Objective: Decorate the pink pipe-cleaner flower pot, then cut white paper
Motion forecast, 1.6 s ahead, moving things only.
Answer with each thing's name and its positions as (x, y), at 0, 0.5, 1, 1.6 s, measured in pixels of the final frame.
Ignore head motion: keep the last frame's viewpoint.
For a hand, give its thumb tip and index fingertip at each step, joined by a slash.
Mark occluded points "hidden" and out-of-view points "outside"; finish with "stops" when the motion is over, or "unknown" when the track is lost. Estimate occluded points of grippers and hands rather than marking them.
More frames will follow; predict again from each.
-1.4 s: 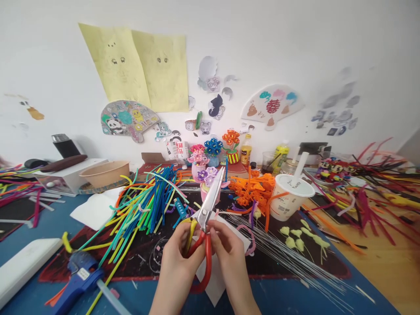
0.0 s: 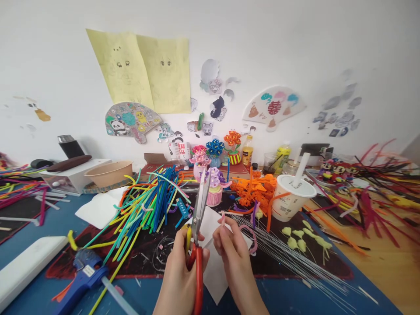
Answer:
large scissors with red and yellow handles: (196, 234) (191, 225) (195, 223) (210, 223)
left hand: (205, 243)/(200, 238) (200, 231)/(194, 230) (200, 237)/(197, 227) (216, 242)/(210, 236)
right hand: (223, 227)/(217, 225) (200, 259)/(203, 258) (203, 241)/(199, 252) (216, 237)/(217, 254)

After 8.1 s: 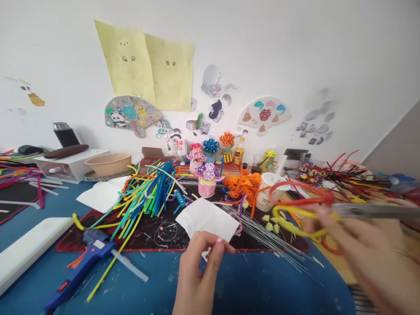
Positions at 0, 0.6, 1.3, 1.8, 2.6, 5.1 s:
smaller scissors with red and yellow loop handles: hidden (227, 214) (217, 207) (214, 202) (219, 203) (197, 213)
short pink pipe cleaner: (217, 242) (214, 219) (221, 211) (225, 239) (230, 241) (212, 207)
left hand: (225, 242)/(230, 252) (217, 218)/(220, 229) (224, 218)/(229, 220) (201, 211)/(207, 215) (205, 225)/(206, 211) (213, 214)/(196, 217)

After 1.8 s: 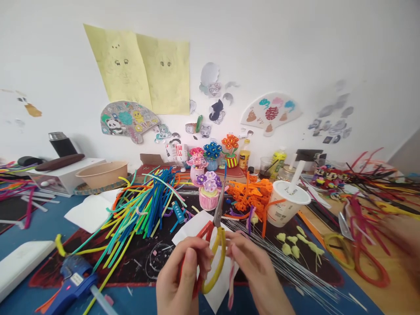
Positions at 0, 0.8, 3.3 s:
smaller scissors with red and yellow loop handles: (216, 227) (222, 228) (193, 244)
short pink pipe cleaner: (232, 282) (239, 291) (212, 239)
left hand: (197, 248)/(206, 249) (205, 257)/(206, 238) (214, 248)/(193, 249)
right hand: (235, 243)/(230, 257) (236, 244)/(232, 266) (228, 254)/(219, 257)

